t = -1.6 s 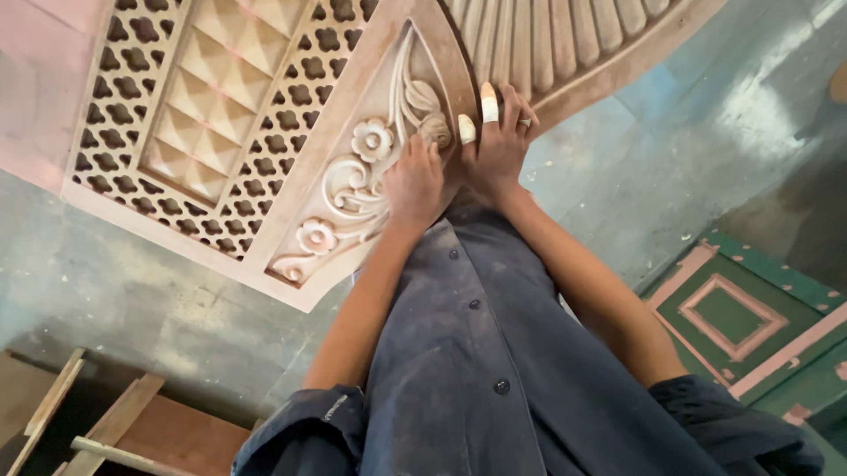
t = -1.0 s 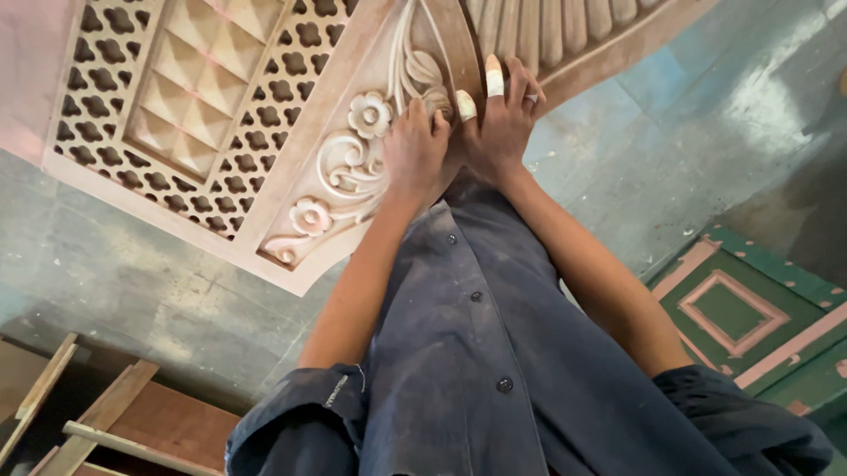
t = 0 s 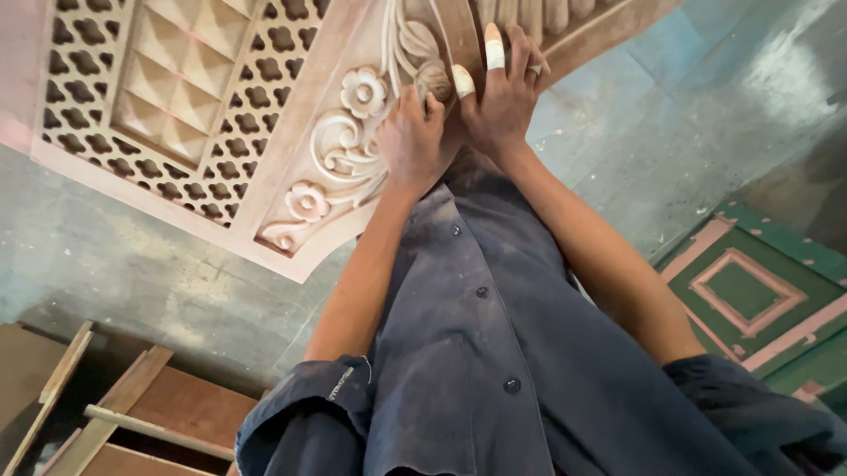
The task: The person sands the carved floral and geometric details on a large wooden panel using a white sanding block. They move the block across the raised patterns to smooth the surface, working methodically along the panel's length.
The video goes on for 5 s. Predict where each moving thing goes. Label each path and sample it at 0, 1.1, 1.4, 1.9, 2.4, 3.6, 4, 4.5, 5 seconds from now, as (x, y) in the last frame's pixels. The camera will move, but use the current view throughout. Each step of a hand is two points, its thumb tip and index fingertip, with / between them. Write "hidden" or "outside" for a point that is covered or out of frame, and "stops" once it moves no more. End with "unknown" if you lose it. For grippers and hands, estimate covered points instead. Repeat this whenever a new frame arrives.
small grey sandpaper piece: (422, 94) hidden hidden hidden hidden (380, 22) (368, 28) (376, 23) hidden
left hand: (430, 96)/(418, 105) (434, 110)/(422, 113) (434, 79)/(424, 72) (427, 78)/(424, 70) (414, 86)/(413, 79) (392, 22)/(377, 19) (378, 31)/(366, 38) (383, 23)/(366, 12) (384, 13)/(369, 16)
right hand: (460, 70)/(495, 27) (454, 70)/(491, 27) (457, 71)/(490, 27) (455, 77)/(481, 36) (465, 76)/(480, 40) (457, 81)/(481, 39) (457, 72)/(483, 29) (460, 65)/(486, 20) (460, 62)/(489, 15)

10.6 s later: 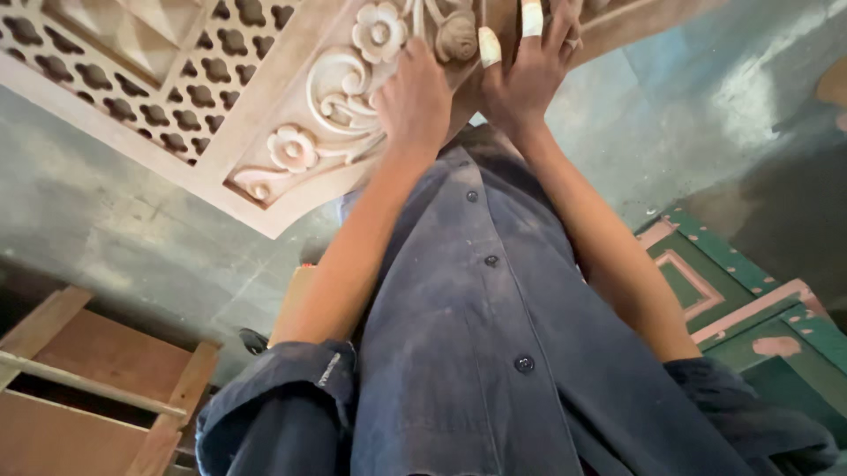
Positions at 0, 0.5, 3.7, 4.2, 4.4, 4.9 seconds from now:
left hand: (434, 60)/(419, 55) (435, 51)/(429, 40) outside/(468, 8) unknown
right hand: (488, 34)/outside (490, 34)/outside (518, 40)/(559, 7) (512, 46)/(553, 11) (519, 49)/(552, 11) (536, 25)/(563, 2)

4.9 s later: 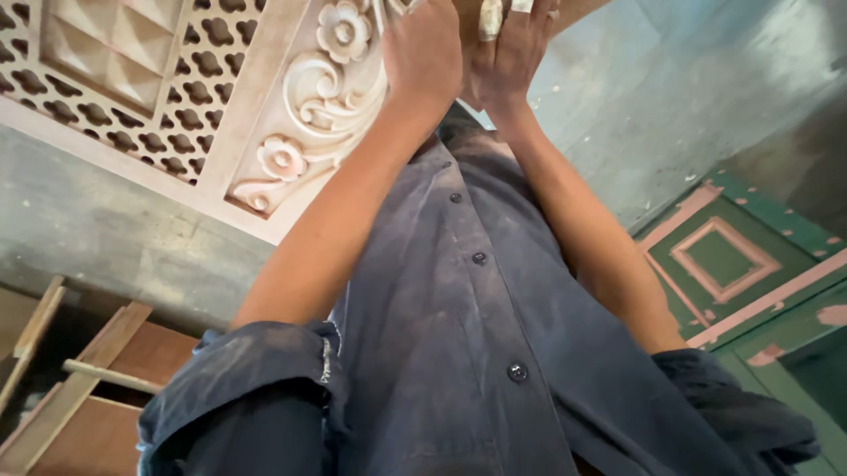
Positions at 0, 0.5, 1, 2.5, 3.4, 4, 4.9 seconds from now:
small grey sandpaper piece: hidden hidden hidden (237, 149) (144, 136) (196, 140) (316, 112)
left hand: (441, 31)/(441, 32) (397, 115)/(400, 99) (371, 108)/(372, 91) (239, 160)/(238, 154) (151, 150)/(150, 154) (157, 145)/(178, 152) (175, 106)/(114, 71)
right hand: (489, 12)/outside outside outside outside (377, 96)/(410, 53) (237, 148)/(233, 125) (317, 121)/(316, 81)

